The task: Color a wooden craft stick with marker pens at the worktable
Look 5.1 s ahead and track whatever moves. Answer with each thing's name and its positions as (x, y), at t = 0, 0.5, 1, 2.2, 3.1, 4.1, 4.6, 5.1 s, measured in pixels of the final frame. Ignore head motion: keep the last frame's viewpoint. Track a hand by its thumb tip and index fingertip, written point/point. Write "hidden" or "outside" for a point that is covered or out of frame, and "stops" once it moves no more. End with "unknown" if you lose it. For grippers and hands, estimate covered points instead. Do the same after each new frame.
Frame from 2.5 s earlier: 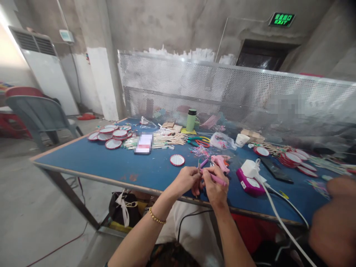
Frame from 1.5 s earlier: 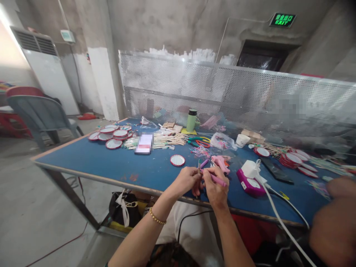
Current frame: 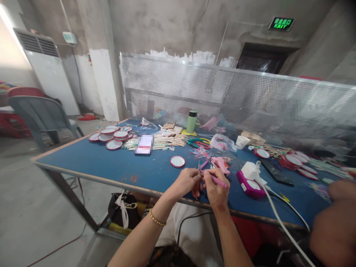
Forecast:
pink marker pen: (215, 179) (216, 180) (216, 180) (216, 180) (216, 179) (236, 181) (232, 176) (219, 176)
right hand: (206, 171)/(205, 176) (206, 171)/(205, 176) (206, 170)/(205, 176) (206, 171)/(205, 176) (207, 170)/(206, 176) (223, 170)/(221, 171) (222, 165)/(220, 166) (206, 167)/(204, 170)

